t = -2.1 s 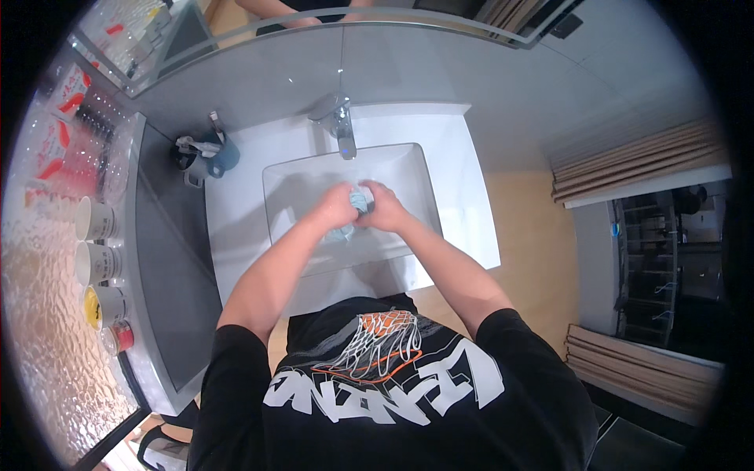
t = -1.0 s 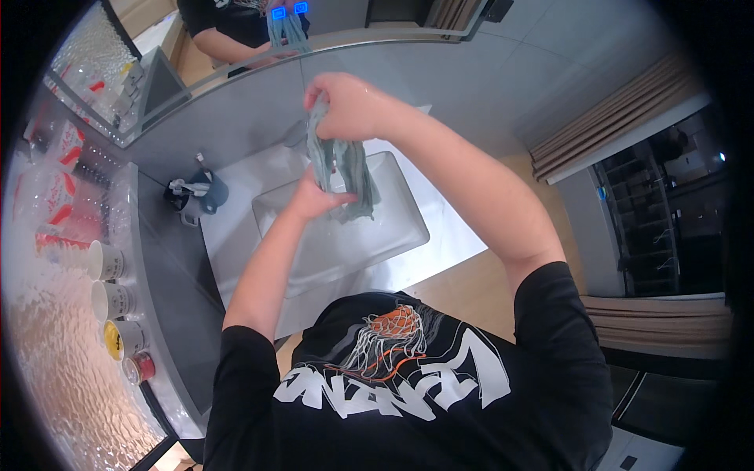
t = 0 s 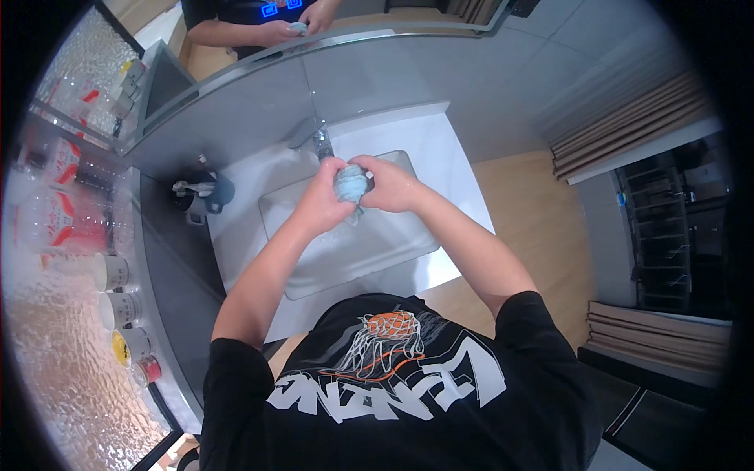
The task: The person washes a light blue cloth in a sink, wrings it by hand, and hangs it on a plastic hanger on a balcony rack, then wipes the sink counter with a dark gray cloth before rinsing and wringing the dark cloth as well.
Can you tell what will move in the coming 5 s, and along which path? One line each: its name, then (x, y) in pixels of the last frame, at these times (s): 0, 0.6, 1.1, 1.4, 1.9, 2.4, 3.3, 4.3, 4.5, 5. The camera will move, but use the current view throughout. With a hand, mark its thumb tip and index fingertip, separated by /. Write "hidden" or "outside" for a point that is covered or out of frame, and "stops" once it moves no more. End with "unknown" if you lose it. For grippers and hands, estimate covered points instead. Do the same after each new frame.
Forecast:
light blue cloth: (351, 185) (359, 210) (352, 212) (341, 209) (358, 233) (347, 215) (334, 213) (349, 235) (332, 227) (334, 240)
left hand: (356, 204)/(347, 170) (349, 214)/(345, 196) (343, 217)/(345, 203) (347, 225)/(342, 206) (340, 229)/(345, 216) (347, 228)/(345, 218) (326, 213)/(329, 205) (323, 226)/(328, 209) (317, 231)/(322, 211) (333, 253)/(332, 242)
right hand: (361, 205)/(347, 170) (371, 200)/(358, 190) (361, 224)/(353, 207) (359, 219)/(355, 199) (356, 233)/(343, 238) (354, 223)/(354, 212) (339, 226)/(341, 219) (329, 222)/(317, 227) (330, 245)/(323, 230) (345, 255)/(330, 224)

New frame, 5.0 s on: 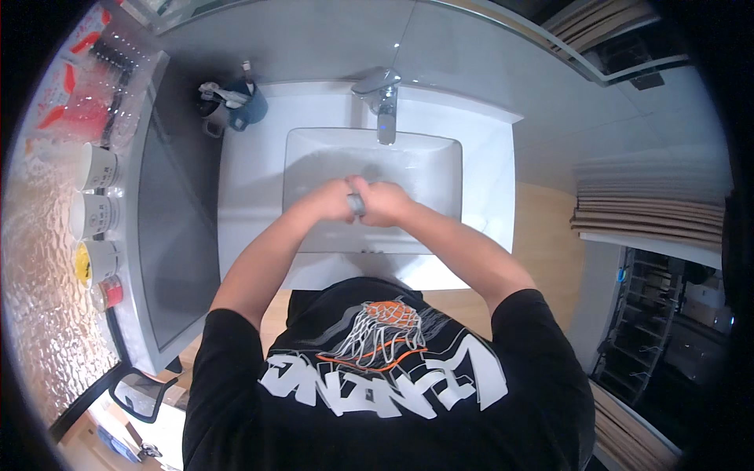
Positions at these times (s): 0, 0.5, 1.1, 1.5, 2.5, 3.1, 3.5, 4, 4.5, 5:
light blue cloth: (356, 204) (335, 225) (372, 218) (375, 167) (573, 358) (602, 366) (637, 340) (646, 339) (656, 324) (684, 288)
left hand: (351, 217)/(354, 204) (314, 242)/(313, 224) (349, 198)/(356, 192) (358, 168)/(361, 164) (579, 348)/(573, 343) (614, 360)/(612, 357) (648, 353)/(645, 349) (661, 339)/(660, 338) (667, 321)/(666, 317) (685, 274)/(686, 268)
right hand: (363, 223)/(358, 185) (382, 190)/(378, 183) (366, 202)/(353, 210) (379, 184)/(380, 165) (573, 374)/(581, 371) (614, 370)/(605, 368) (635, 346)/(639, 347) (643, 332)/(646, 327) (653, 333)/(654, 327) (696, 307)/(695, 303)

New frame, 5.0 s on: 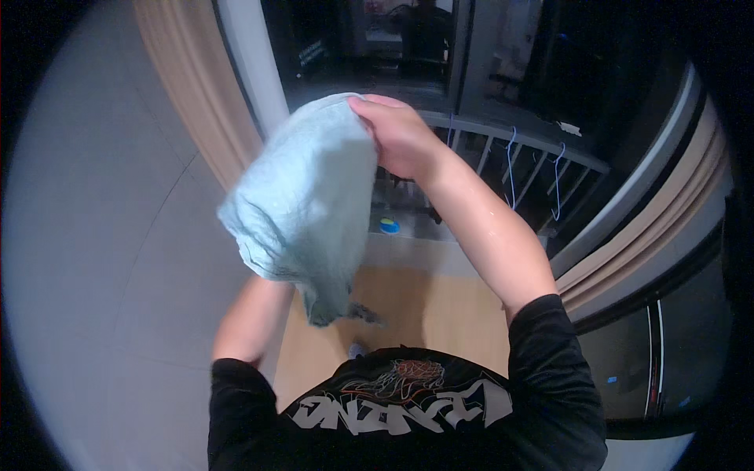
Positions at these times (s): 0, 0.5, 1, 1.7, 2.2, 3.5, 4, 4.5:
light blue cloth: (306, 194) (290, 233) (259, 224) (246, 258) (245, 219) (314, 231) (309, 186) (292, 173)
purple plastic hanger: hidden hidden (311, 152) (322, 143) (332, 136) (293, 184) (301, 141) (312, 118)
white sheer curtain: (253, 71) (253, 71) (253, 71) (330, 117) (332, 50) stops
left hand: (277, 192)/(266, 181) (311, 235)/(308, 225) (278, 218)/(266, 213) (256, 248)/(236, 242) (257, 201)/(243, 201) (307, 208)/(301, 212) (277, 191)/(270, 194) (254, 171)/(251, 170)
right hand: (354, 106)/(340, 117) (331, 162)/(331, 165) (301, 143)/(301, 146) (388, 141)/(390, 137) (334, 127)/(324, 130) (281, 178)/(278, 190) (290, 126)/(284, 139) (305, 102)/(298, 111)

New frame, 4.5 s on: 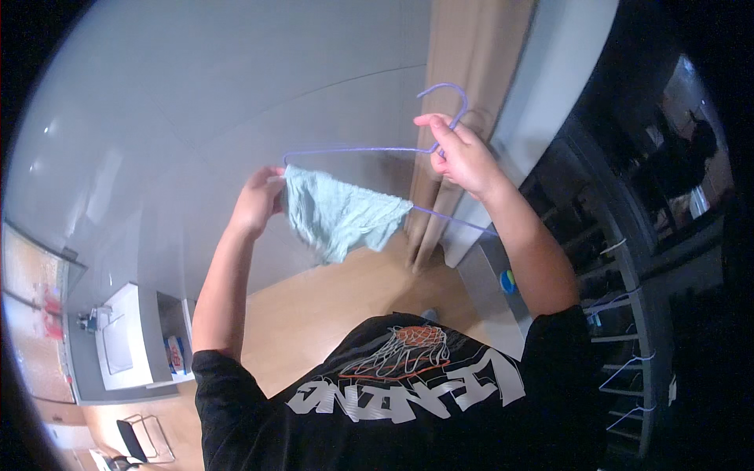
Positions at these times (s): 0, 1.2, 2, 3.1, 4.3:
light blue cloth: (339, 213) (353, 177) (353, 166) (351, 180) (401, 202)
purple plastic hanger: (424, 159) (341, 85) (308, 78) (328, 100) (446, 104)
left hand: (278, 177)/(284, 167) (271, 204)/(275, 213) (262, 222)/(277, 210) (328, 231)/(318, 221) (316, 131)/(317, 134)
right hand: (432, 119)/(413, 125) (418, 101)/(408, 107) (409, 89)/(412, 76) (320, 58)/(325, 69) (457, 77)/(441, 110)

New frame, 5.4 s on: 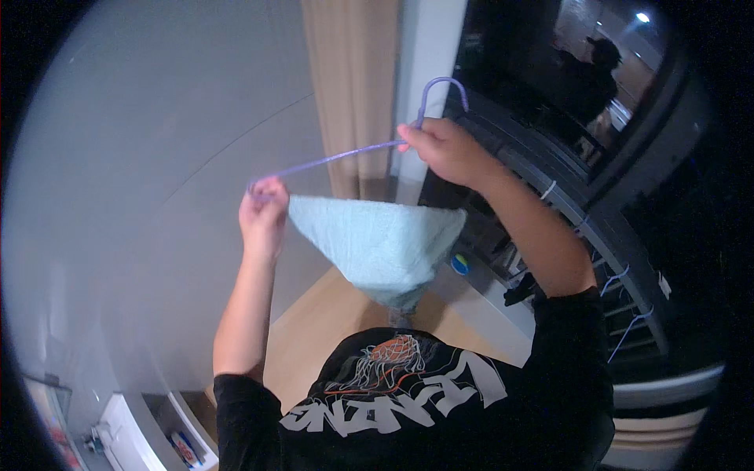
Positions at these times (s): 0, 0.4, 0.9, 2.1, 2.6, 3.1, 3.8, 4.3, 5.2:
light blue cloth: (379, 245) (433, 221) (532, 136) (411, 100) (490, 101) stops
purple plastic hanger: (401, 147) (429, 205) (477, 190) (435, 134) stops
dark gray cloth: hidden (477, 145) (477, 145) (477, 145) (478, 147) (474, 149) (511, 117) (491, 155) (481, 123)
white sheer curtain: (426, 65) (426, 65) (426, 65) (352, 26) (360, 32) (409, 32) stops
left hand: (286, 196)/(277, 183) (387, 302)/(390, 300) (447, 162)/(462, 156) (361, 124)/(358, 114) (373, 126)/(368, 116) (466, 135)/(463, 139) (492, 89)/(489, 86) (463, 147)/(465, 141) (468, 132)/(466, 126)
right hand: (402, 130)/(407, 153) (429, 166)/(421, 177) (465, 178)/(471, 176) (438, 130)/(439, 142) (484, 161)/(495, 170) (487, 156)/(489, 150) (541, 110)/(546, 124) (511, 168)/(510, 177) (487, 133)/(486, 107)

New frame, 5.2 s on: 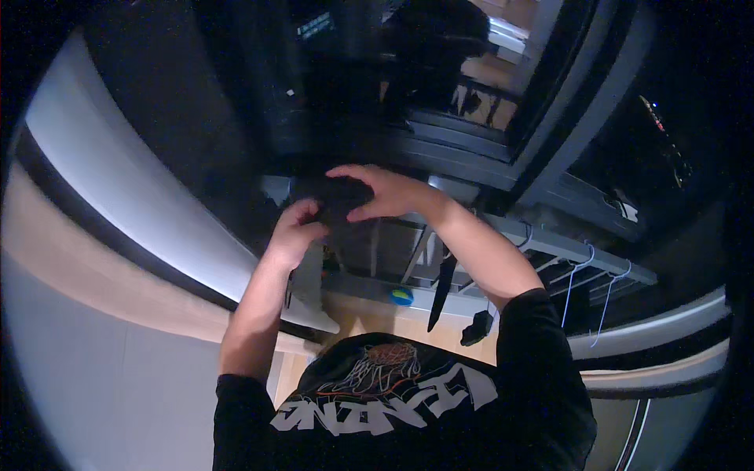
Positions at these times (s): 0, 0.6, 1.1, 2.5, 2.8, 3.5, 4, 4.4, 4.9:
dark gray cloth: (336, 206) (296, 278) (295, 423) outside outside outside outside hidden outside
left hand: (326, 226)/(320, 219) (282, 296)/(275, 285) (261, 437)/(255, 424) outside stops
right hand: (350, 215)/(332, 177) (321, 294)/(323, 277) (286, 418)/(285, 399) unknown

